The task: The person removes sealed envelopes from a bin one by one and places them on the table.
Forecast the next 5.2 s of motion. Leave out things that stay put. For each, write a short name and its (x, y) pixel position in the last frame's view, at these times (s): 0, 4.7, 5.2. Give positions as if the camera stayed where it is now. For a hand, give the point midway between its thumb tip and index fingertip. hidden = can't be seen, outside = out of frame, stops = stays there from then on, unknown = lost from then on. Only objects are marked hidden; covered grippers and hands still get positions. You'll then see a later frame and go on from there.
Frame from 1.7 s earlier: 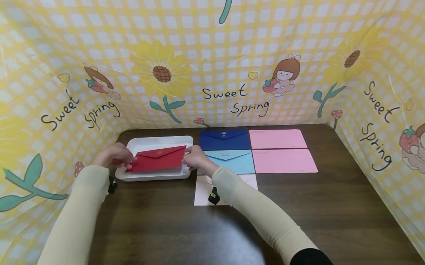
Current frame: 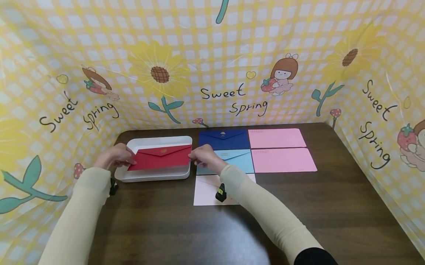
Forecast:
red envelope: (161, 158) (202, 163) (209, 165)
right hand: (183, 156) (223, 162) (230, 164)

